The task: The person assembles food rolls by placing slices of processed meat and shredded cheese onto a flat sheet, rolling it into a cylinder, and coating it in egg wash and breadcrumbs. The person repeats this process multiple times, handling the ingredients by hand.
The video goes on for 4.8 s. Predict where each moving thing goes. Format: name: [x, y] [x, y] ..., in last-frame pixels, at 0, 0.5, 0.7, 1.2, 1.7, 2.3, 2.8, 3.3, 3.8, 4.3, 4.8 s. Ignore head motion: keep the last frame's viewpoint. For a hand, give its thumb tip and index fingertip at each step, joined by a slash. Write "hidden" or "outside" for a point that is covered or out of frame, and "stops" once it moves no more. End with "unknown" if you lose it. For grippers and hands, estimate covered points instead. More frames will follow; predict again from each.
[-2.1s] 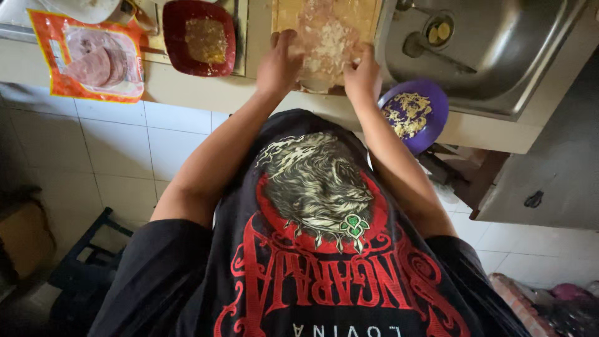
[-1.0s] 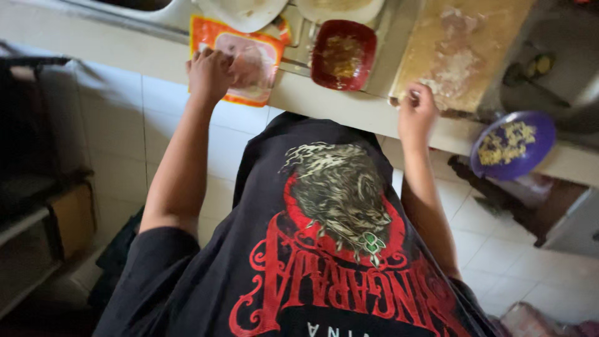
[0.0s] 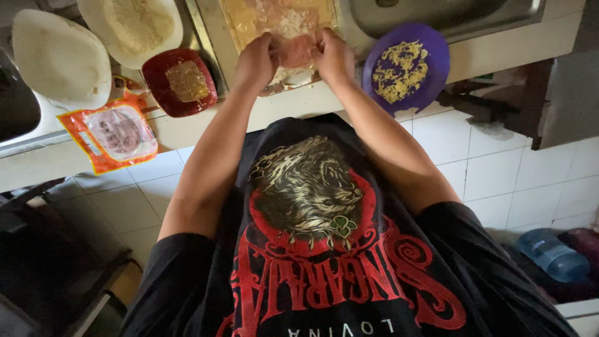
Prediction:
round pink ham slice: [296, 51] [295, 55] [295, 66] stops
clump of shredded cheese: [400, 72] [400, 72] [405, 71] [419, 55] [389, 39] [354, 42] [373, 68] [408, 83] [408, 89] [417, 83] [295, 80]
purple plastic plate: [406, 67] [397, 72] [404, 71] [418, 58] [390, 22] [355, 24] [377, 32] [412, 56] [407, 68] [400, 73] [400, 73]
left hand: [274, 56]/[271, 46] [277, 76]/[274, 62] [355, 83]/[348, 60] [361, 62]/[364, 49] [330, 48]/[331, 28] [311, 51]/[305, 35] [328, 55]/[324, 39] [371, 78]/[366, 63] [368, 87]/[365, 75] [359, 95]/[352, 81] [270, 98]/[269, 90]
right hand: [310, 48]/[320, 42] [406, 80]/[410, 65] [402, 88]/[405, 71] [406, 65]/[414, 43] [376, 28]/[383, 7] [370, 23]/[365, 2] [377, 51]/[360, 47] [398, 83]/[405, 66] [393, 97]/[397, 86] [409, 84]/[414, 72] [306, 76]/[298, 66]

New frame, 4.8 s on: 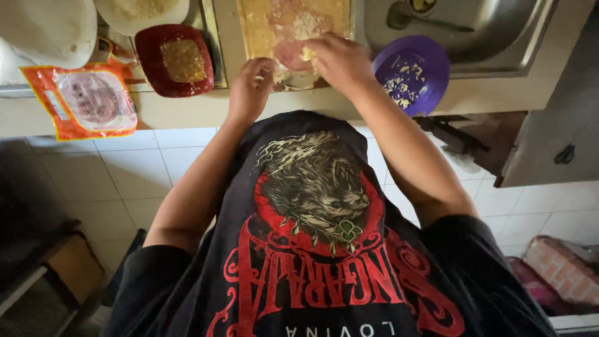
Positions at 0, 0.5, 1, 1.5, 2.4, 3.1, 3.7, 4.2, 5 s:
flattened raw chicken fillet: [303, 26] [303, 26] [303, 26] [303, 26] [303, 26] [303, 26] [303, 26] [303, 26] [287, 38]
clump of shredded cheese: [309, 54] [284, 57] [282, 64] [284, 59] [284, 57] [287, 53] hidden hidden hidden
left hand: [272, 72]/[272, 63] [282, 73]/[278, 45] [280, 73]/[276, 49] [272, 67]/[272, 57] [276, 79]/[279, 73] [283, 72]/[281, 62] [284, 74]/[284, 64] [290, 67]/[285, 57] [284, 71]/[285, 47]
right hand: [313, 58]/[308, 46] [301, 58]/[294, 51] [299, 63]/[297, 52] [301, 60]/[296, 53] [299, 75]/[295, 59] [296, 70]/[297, 54] [300, 69]/[299, 53] [295, 71]/[296, 51] [298, 60]/[298, 50]

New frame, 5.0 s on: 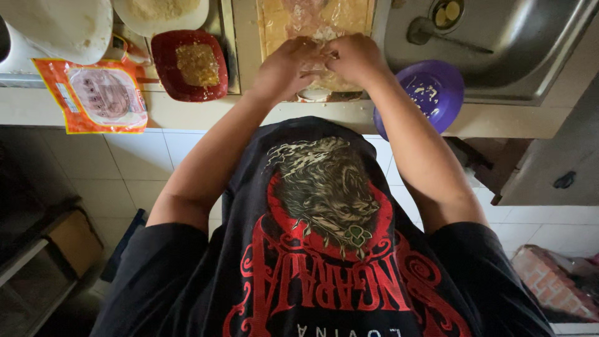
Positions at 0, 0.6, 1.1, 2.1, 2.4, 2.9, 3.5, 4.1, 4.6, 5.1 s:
flattened raw chicken fillet: [315, 39] [315, 41] [315, 38] [317, 45] [316, 46] [316, 39] [326, 27] [313, 11] [308, 8] outside
left hand: [313, 74]/[315, 50] [309, 54]/[311, 50] [302, 50]/[302, 47] [310, 53]/[315, 45] [309, 54]/[314, 45] [315, 55]/[310, 34] [314, 27]/[323, 18] [304, 22]/[304, 11] outside [291, 77]/[298, 63]
right hand: [324, 63]/[324, 52] [331, 57]/[325, 45] [332, 53]/[322, 43] [334, 52]/[331, 39] [329, 62]/[324, 43] [333, 42]/[330, 28] [343, 82]/[336, 74] [325, 27]/[322, 10] [329, 12]/outside outside

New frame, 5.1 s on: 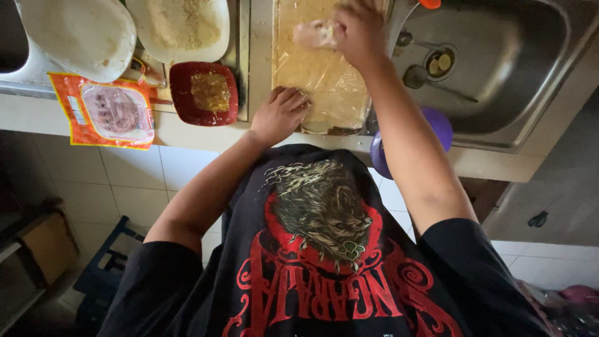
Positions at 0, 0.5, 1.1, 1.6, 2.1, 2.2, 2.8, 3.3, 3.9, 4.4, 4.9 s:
flattened raw chicken fillet: [320, 36] [320, 30] [379, 14] [229, 105] [232, 117] [231, 113] [230, 123] [230, 119] [229, 112] [232, 118] [240, 114]
left hand: [302, 118]/[308, 105] [305, 105]/[310, 93] [302, 105]/[306, 95] [206, 130]/[189, 105] [221, 122]/[224, 103] [219, 120]/[226, 105] [210, 122]/[213, 101] [224, 132]/[216, 111] [219, 123]/[222, 106] [213, 116]/[216, 104] [227, 116]/[231, 101]
right hand: [339, 24]/[336, 13] [329, 43]/[331, 12] outside [243, 116]/[240, 98] [252, 114]/[239, 105] [249, 116]/[236, 103] [245, 119]/[241, 107] [244, 127]/[239, 99] [249, 124]/[236, 101] [248, 116]/[247, 99] [255, 120]/[246, 97]

